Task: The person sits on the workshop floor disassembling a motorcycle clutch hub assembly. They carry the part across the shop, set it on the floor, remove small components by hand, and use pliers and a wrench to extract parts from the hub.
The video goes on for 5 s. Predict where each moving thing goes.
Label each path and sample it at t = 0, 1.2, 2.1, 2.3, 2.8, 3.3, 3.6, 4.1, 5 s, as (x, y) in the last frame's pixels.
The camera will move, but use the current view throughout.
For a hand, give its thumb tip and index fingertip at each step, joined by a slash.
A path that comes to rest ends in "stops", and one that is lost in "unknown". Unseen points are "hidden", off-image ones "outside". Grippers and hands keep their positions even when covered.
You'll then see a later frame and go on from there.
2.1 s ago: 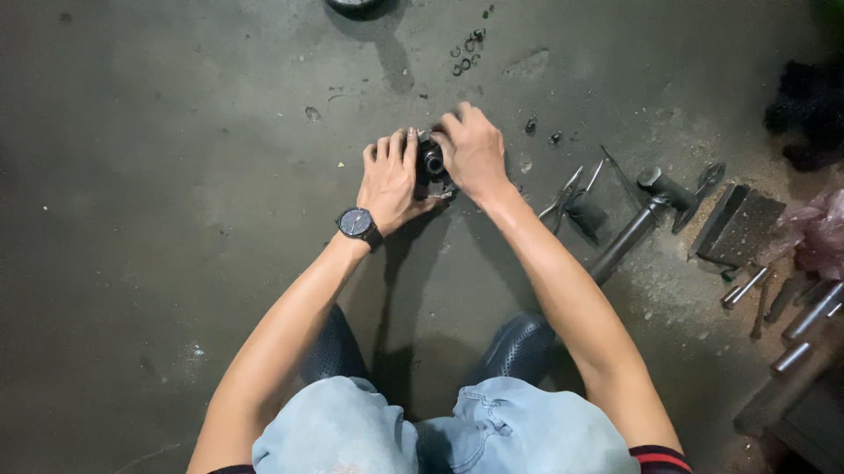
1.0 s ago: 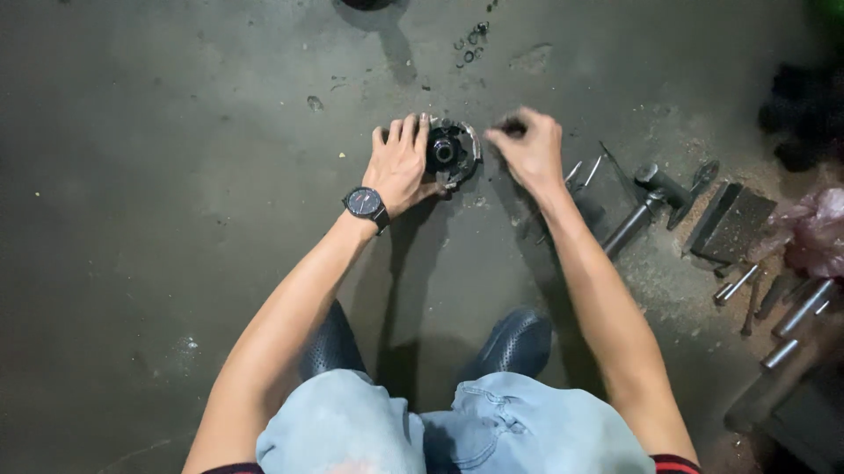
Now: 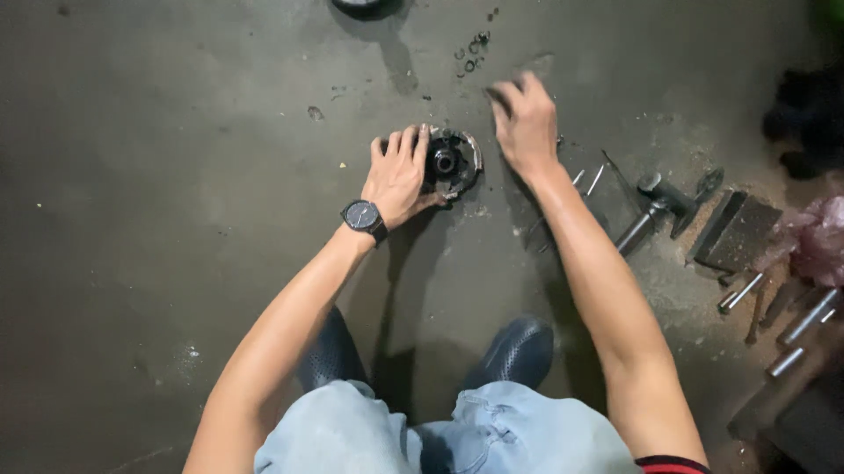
steel slip-joint pliers: (702, 196) (702, 196) (702, 196) (702, 196) (752, 174) (463, 192) (434, 197) (441, 197) (464, 195)
small metal circlip: hidden hidden (454, 42) (421, 87) (378, 155) (413, 163) (423, 173) (428, 182) (430, 182)
left hand: (442, 206)/(423, 125) (383, 118)/(389, 94) (435, 62)/(448, 39) (414, 90)/(416, 80) (375, 154)/(372, 153) (404, 167)/(405, 161) (418, 180)/(415, 174) (429, 194)/(424, 187) (424, 189)/(426, 185)
right hand: (494, 104)/(496, 86) (421, 180)/(418, 166) (501, 154)/(507, 146) (649, 161)/(662, 157) (739, 166)/(799, 171) (466, 199)/(449, 201) (435, 210)/(440, 215) (442, 213)/(445, 223) (460, 211)/(445, 210)

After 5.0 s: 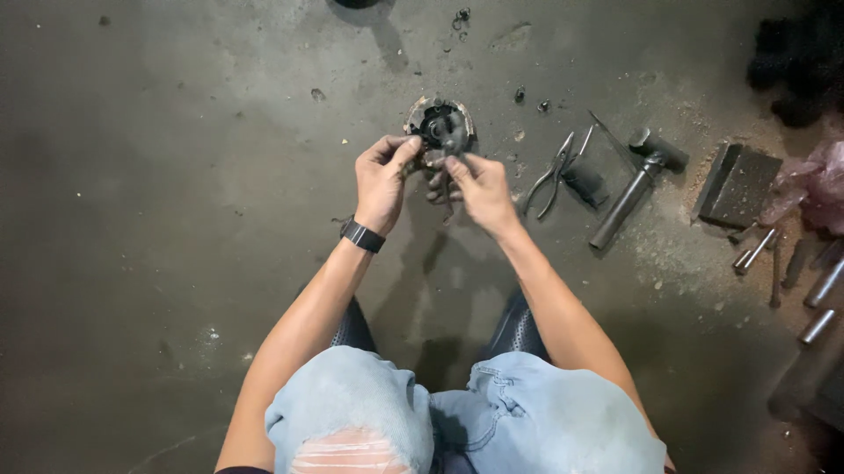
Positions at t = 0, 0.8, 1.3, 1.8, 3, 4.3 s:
round metal clutch hub assembly: (439, 129) (439, 129) (439, 129) (439, 152) stops
steel slip-joint pliers: (452, 147) (466, 131) (486, 120) (482, 154) (456, 133) (456, 131)
left hand: (415, 145)/(417, 143) (425, 147)/(429, 148) (411, 135)/(406, 132) (434, 115)/(427, 114) (431, 129)/(433, 110) (431, 130)/(432, 111)
right hand: (449, 161)/(436, 165) (462, 144)/(456, 157) (481, 133)/(479, 142) (481, 160)/(477, 183) (461, 118)/(458, 134) (458, 114)/(457, 127)

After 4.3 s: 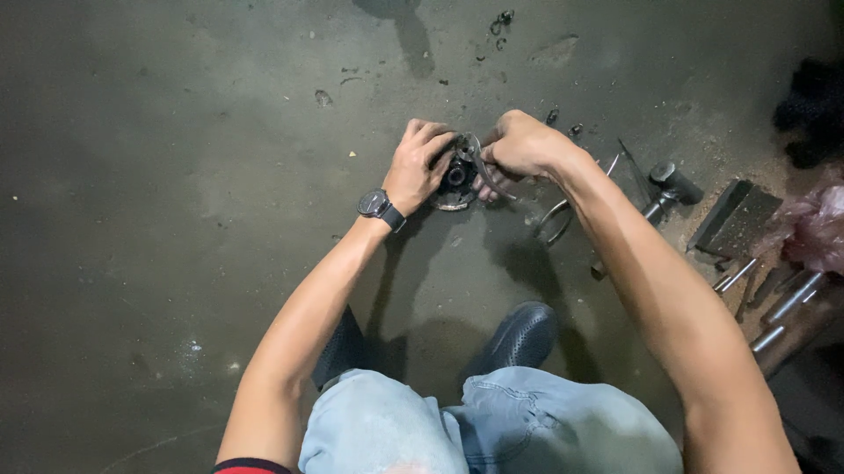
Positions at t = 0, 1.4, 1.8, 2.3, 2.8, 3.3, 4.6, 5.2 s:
steel slip-joint pliers: (483, 166) (479, 105) (481, 115) (505, 109) (512, 106) (495, 164) (484, 183) (480, 182)
small metal circlip: hidden hidden hidden (490, 16) (472, 77) (453, 161) (438, 155) (442, 195)
left hand: (450, 154)/(455, 134) (452, 215)/(433, 139) (461, 207)/(438, 134) (478, 29)/(485, 13) (470, 86)/(467, 87) (449, 168)/(448, 156) (436, 159)/(436, 147) (431, 194)/(435, 194)
right hand: (487, 147)/(482, 156) (487, 112)/(488, 117) (490, 123)/(496, 143) (511, 119)/(514, 129) (510, 124)/(516, 122) (500, 178)/(481, 186) (476, 194)/(466, 198) (458, 200)/(450, 200)

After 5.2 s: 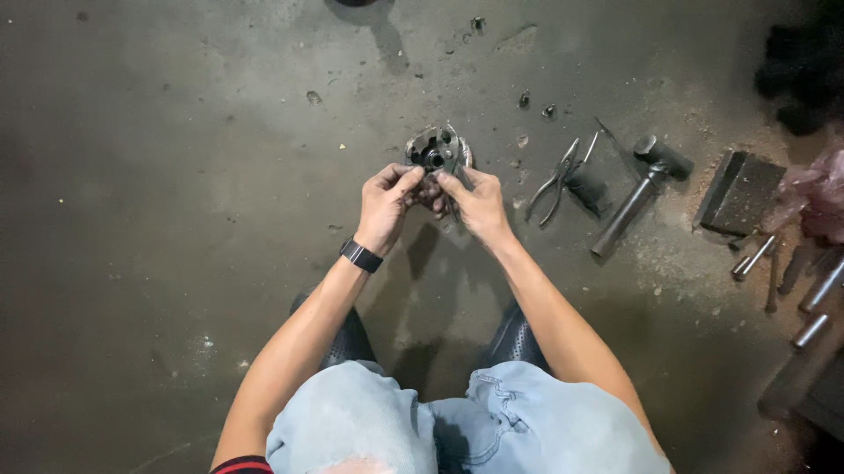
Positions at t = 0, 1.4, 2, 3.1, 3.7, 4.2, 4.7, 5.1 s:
steel slip-joint pliers: (462, 161) (482, 151) (467, 155) (466, 147) (450, 130) (537, 113) (500, 151) (465, 115)
small metal circlip: hidden hidden hidden hidden hidden hidden (471, 27) (434, 88)
left hand: (415, 171)/(420, 174) (443, 129)/(438, 124) (441, 138)/(446, 121) (441, 138)/(444, 121) (434, 201)/(424, 129) (432, 78)/(440, 56) (455, 52)/(464, 32) (432, 95)/(433, 78)
right hand: (442, 178)/(436, 181) (482, 162)/(470, 176) (476, 139)/(469, 150) (468, 135)/(471, 151) (455, 134)/(467, 139) (512, 118)/(512, 115) (481, 162)/(477, 162) (467, 126)/(465, 148)

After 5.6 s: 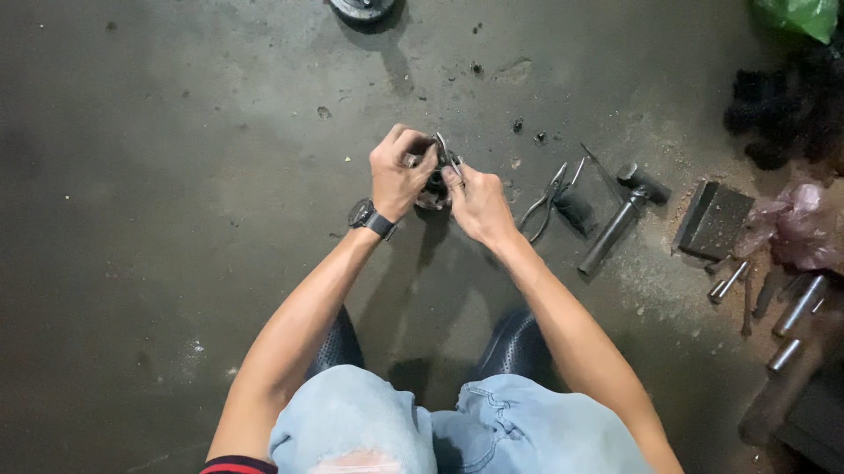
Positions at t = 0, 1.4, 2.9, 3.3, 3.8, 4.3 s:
round metal clutch hub assembly: (431, 180) (444, 174) (440, 168) stops
steel slip-joint pliers: (448, 157) (507, 165) (471, 163) (470, 157) (470, 157) (469, 105)
left hand: (433, 146)/(426, 139) (439, 139)/(432, 133) (443, 155)/(447, 139) (442, 155)/(446, 139) (443, 158)/(442, 134) (443, 212)/(430, 142)
right hand: (446, 169)/(452, 187) (500, 175)/(489, 183) (473, 144)/(484, 155) (465, 146)/(471, 164) (469, 151)/(477, 168) (466, 126)/(471, 145)

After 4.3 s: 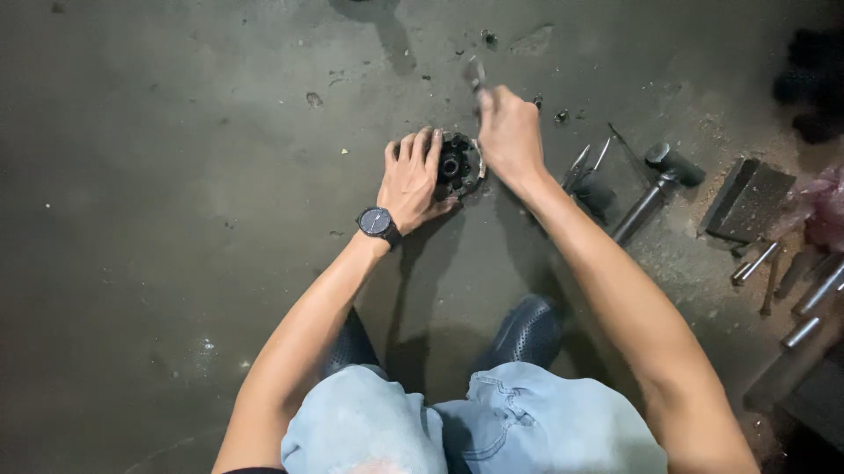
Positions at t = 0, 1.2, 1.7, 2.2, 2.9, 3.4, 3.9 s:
round metal clutch hub assembly: (450, 166) (500, 251) (421, 158) (426, 157) (426, 157) (426, 157) (431, 133)
steel slip-joint pliers: (479, 83) (498, 126) (498, 126) (498, 126) (487, 117) (540, 160) (464, 173)
small dark retaining clip: (562, 116) (562, 116) (561, 120) (459, 183) (356, 185) (426, 155) (434, 147)
left hand: (451, 206)/(435, 131) (457, 277)/(464, 172) (413, 199)/(442, 137) (451, 188)/(460, 174) (360, 195)/(361, 191) (420, 159)/(416, 152) (430, 158)/(429, 148)
right hand: (476, 109)/(481, 128) (446, 262)/(470, 173) (551, 130)/(572, 114) (462, 181)/(461, 192) (479, 136)/(504, 110) (529, 161)/(518, 167) (456, 191)/(457, 207)

